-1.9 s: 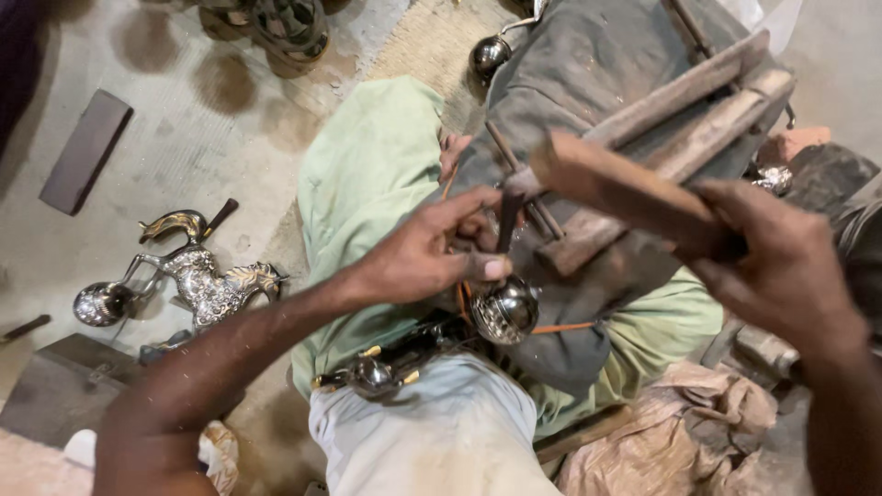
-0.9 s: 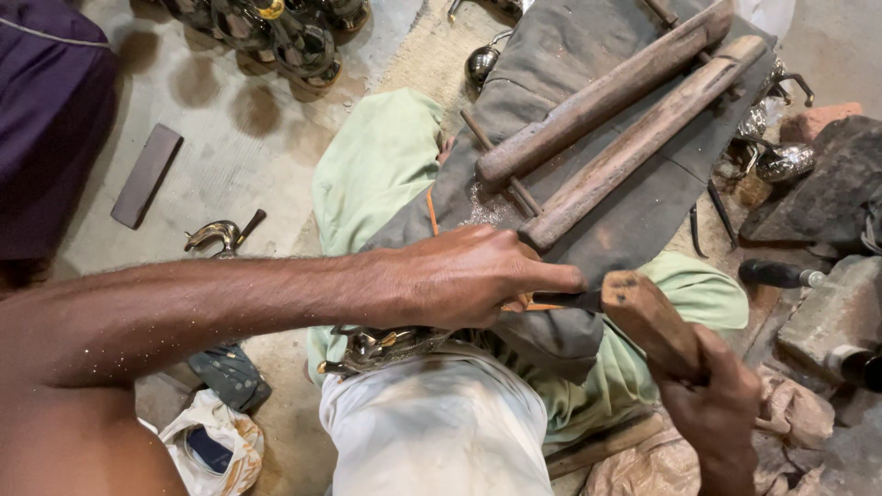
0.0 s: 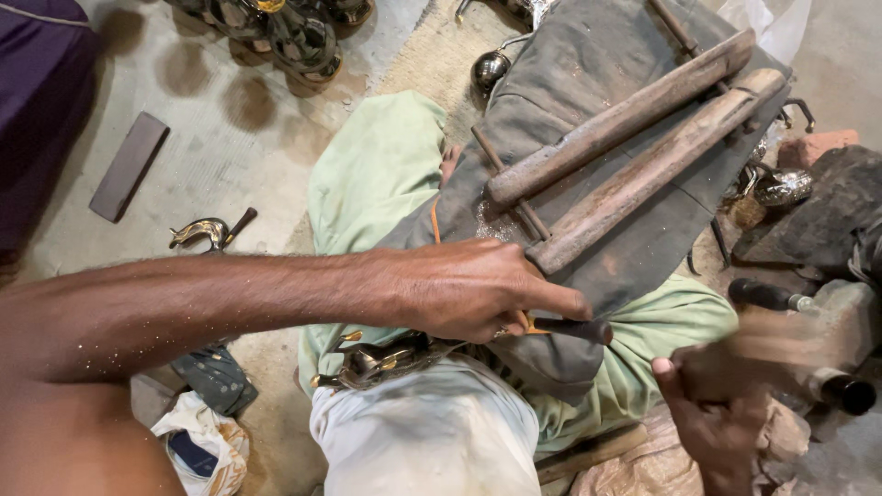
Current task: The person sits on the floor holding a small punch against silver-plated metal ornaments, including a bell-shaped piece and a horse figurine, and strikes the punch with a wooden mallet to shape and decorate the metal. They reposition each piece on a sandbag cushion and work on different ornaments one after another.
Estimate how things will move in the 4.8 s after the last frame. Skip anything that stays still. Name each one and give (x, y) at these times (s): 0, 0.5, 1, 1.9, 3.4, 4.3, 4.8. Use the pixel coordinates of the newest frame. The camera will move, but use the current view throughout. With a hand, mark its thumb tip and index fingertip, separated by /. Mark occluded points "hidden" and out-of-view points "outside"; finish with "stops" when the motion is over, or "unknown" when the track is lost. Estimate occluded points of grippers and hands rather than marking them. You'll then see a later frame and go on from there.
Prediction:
wooden mallet stick: (751, 358) (670, 372) (803, 430) (714, 433) outside (746, 407) (823, 401)
small dark metal punch: (569, 328) (566, 348) (566, 365) (565, 372) (553, 364) (552, 355) (554, 348)
left hand: (514, 326)/(591, 321) (512, 338)/(590, 334) (508, 348)/(596, 361) (517, 363)/(605, 369) (512, 368)/(589, 361) (510, 365)/(584, 348) (509, 360)/(582, 337)
right hand: (661, 366)/(684, 365) (671, 390)/(703, 371) (688, 408)/(744, 391) (725, 427)/(751, 424) (785, 426)/(803, 420) (790, 423)/(826, 386) (795, 433)/(818, 384)

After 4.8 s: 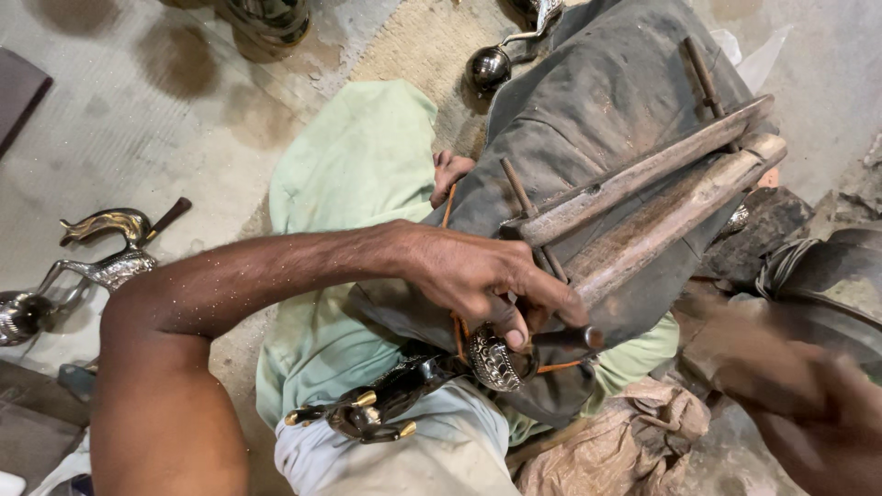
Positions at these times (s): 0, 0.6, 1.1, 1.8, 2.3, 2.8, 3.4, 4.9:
wooden mallet stick: (765, 365) (706, 334) (737, 312) (669, 257) (604, 315) (650, 298) (575, 305) (614, 304)
small dark metal punch: (564, 340) (562, 329) (553, 311) (492, 246) (530, 342) (517, 336) (513, 330) (501, 327)
left hand: (520, 354)/(589, 327) (520, 350)/(584, 315) (512, 342)/(557, 319) (485, 307)/(505, 251) (479, 356)/(539, 322) (440, 354)/(538, 328) (465, 345)/(531, 316) (462, 341)/(512, 308)
right hand: (741, 392)/(762, 351) (751, 374)/(777, 337) (757, 367)/(767, 314) (679, 334)/(721, 296) (609, 338)/(662, 323) (600, 329)/(619, 325) (609, 333)/(620, 327) (642, 317)/(666, 304)

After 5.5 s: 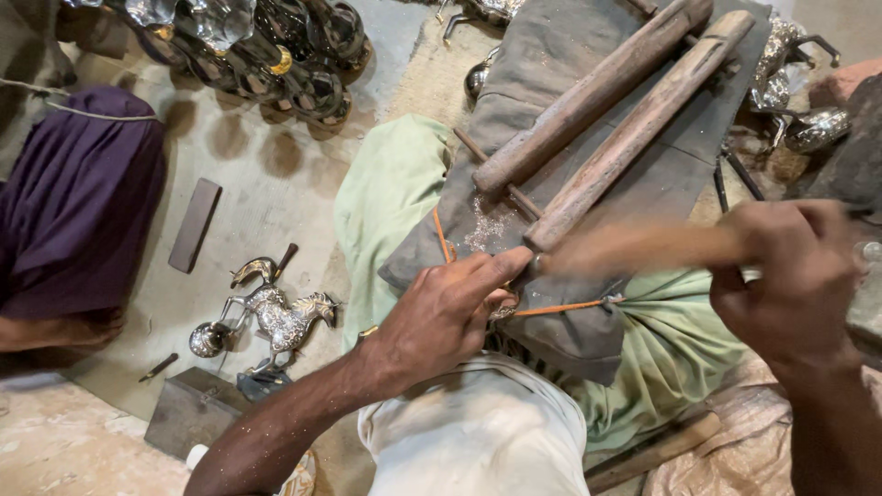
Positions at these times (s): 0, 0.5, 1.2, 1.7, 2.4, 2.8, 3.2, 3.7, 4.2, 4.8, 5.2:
wooden mallet stick: (659, 248) (663, 252) (692, 270) (727, 257) (835, 274) (728, 266) (717, 286) (819, 299) (759, 266) (722, 256) outside
small dark metal punch: (528, 271) (539, 271) (544, 283) (558, 270) (568, 275) (569, 276) (571, 279) stops
left hand: (492, 299)/(538, 252) (493, 304)/(546, 255) (490, 305)/(545, 256) (526, 291)/(570, 251) (509, 295)/(573, 248) (511, 301)/(575, 255) (508, 299)/(583, 256) (529, 301)/(589, 267) (542, 290)/(595, 256) (525, 294)/(589, 246) (533, 299)/(598, 259)
right hand: (730, 237)/(743, 224) (738, 240)/(740, 229) (755, 273)/(757, 240) (709, 317)/(777, 266) (739, 290)/(788, 258) (739, 299)/(776, 262) (746, 322)/(776, 275) (750, 335)/(797, 315) (753, 326)/(809, 264) (750, 272)/(758, 241) (769, 272)/(803, 261)

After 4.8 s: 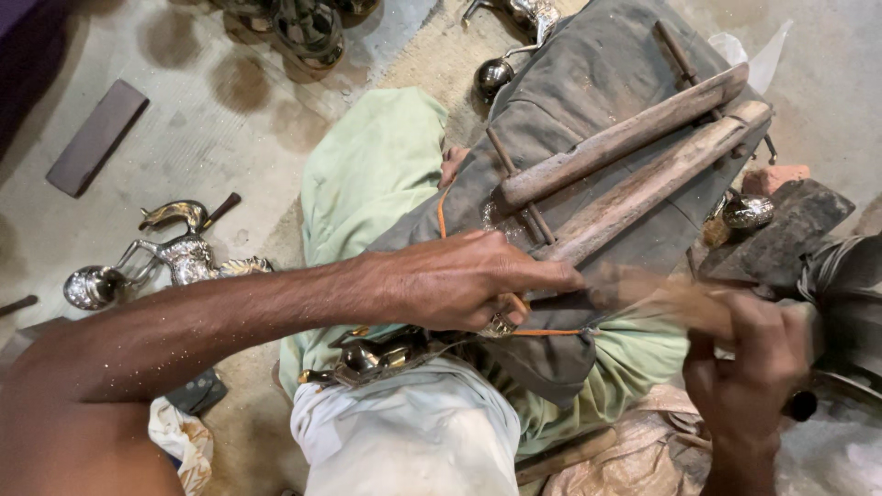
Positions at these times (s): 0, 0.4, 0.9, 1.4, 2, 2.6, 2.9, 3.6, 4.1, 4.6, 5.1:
wooden mallet stick: (675, 303) (797, 324) (692, 331) (764, 276) (762, 261) (689, 294) (739, 257) (781, 249) (699, 276) (731, 239) (684, 249)
small dark metal punch: (562, 300) (566, 306) (567, 310) (559, 276) (563, 284) (563, 291) (557, 268) (561, 275) (561, 277) (554, 255) (547, 258)
left hand: (507, 305)/(585, 274) (517, 313)/(597, 289) (514, 312)/(590, 297) (530, 311)/(581, 251) (529, 310)/(586, 258) (531, 309)/(586, 267) (524, 303)/(571, 240) (526, 310)/(577, 244) (526, 308)/(582, 247) (524, 299)/(564, 230) (515, 297)/(557, 235)
right hand: (692, 320)/(711, 298) (701, 322)/(731, 320) (712, 345)/(734, 311) (720, 306)/(776, 282) (718, 301)/(759, 270) (729, 319)/(754, 274) (751, 306)/(792, 278) (740, 297)/(772, 269) (745, 305)/(777, 271) (756, 282)/(790, 255) (739, 268)/(764, 242)

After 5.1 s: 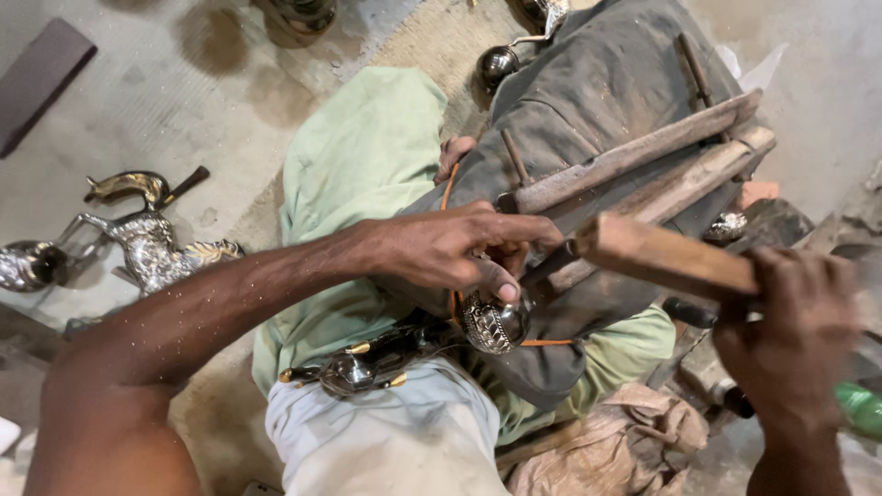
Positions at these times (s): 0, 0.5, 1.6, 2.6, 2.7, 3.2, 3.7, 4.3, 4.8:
wooden mallet stick: (675, 259) (613, 247) (556, 298) (564, 296) (554, 279) (557, 300) (577, 277) (598, 245) (609, 201)
small dark metal punch: (550, 263) (477, 263) hidden hidden (425, 307) (431, 302) (436, 296) (447, 282) (449, 283)
left hand: (517, 303)/(559, 239) (484, 307)/(488, 242) (435, 303)/(459, 279) (443, 307)/(438, 291) (444, 309)/(436, 294) (425, 316)/(441, 294) (443, 302)/(452, 278) (450, 304)/(455, 267) (450, 301)/(451, 265)
right hand: (725, 281)/(753, 259) (632, 323)/(681, 280) (659, 324)/(680, 299) (665, 310)/(693, 282) (663, 308)/(690, 271) (666, 321)/(693, 286) (687, 302)/(698, 267) (672, 277)/(702, 232) (672, 278)/(704, 230)

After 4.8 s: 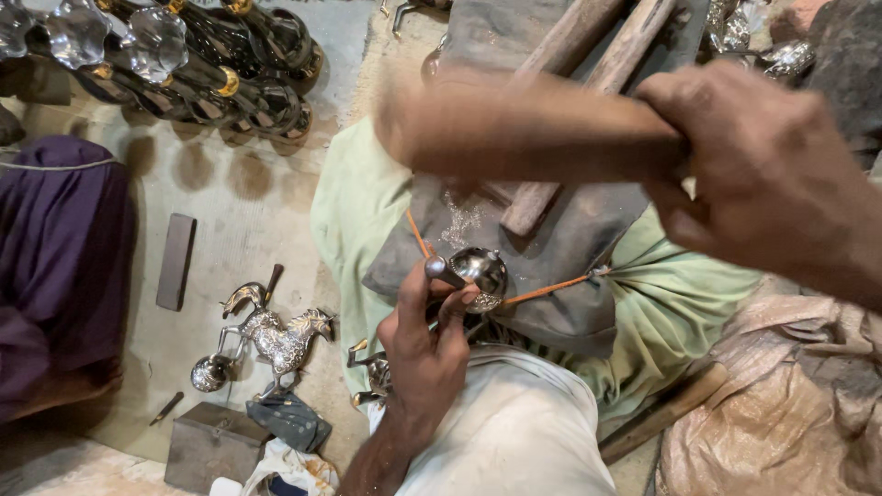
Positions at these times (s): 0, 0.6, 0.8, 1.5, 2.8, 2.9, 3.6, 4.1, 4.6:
wooden mallet stick: (537, 134) (544, 209) (552, 208) (558, 230) (550, 205) (546, 150) (557, 142) (574, 211) (562, 189)
small dark metal punch: (448, 276) (453, 283) (456, 287) (414, 293) (450, 280) (445, 270) (452, 277) (455, 281) (454, 267)
left hand: (461, 291)/(439, 260) (457, 300)/(444, 262) (458, 302)/(448, 266) (450, 300)/(434, 275) (466, 295)/(438, 252) (468, 294)/(440, 251) (463, 298)/(447, 252) (464, 300)/(455, 265) (464, 292)/(456, 258)
right hand: (656, 169)/(642, 107) (686, 177)/(650, 120) (686, 184)/(655, 125) (676, 220)/(648, 163) (687, 174)/(662, 150) (679, 165)/(656, 130) (682, 192)/(658, 156) (709, 201)/(684, 178) (676, 183)/(646, 119)

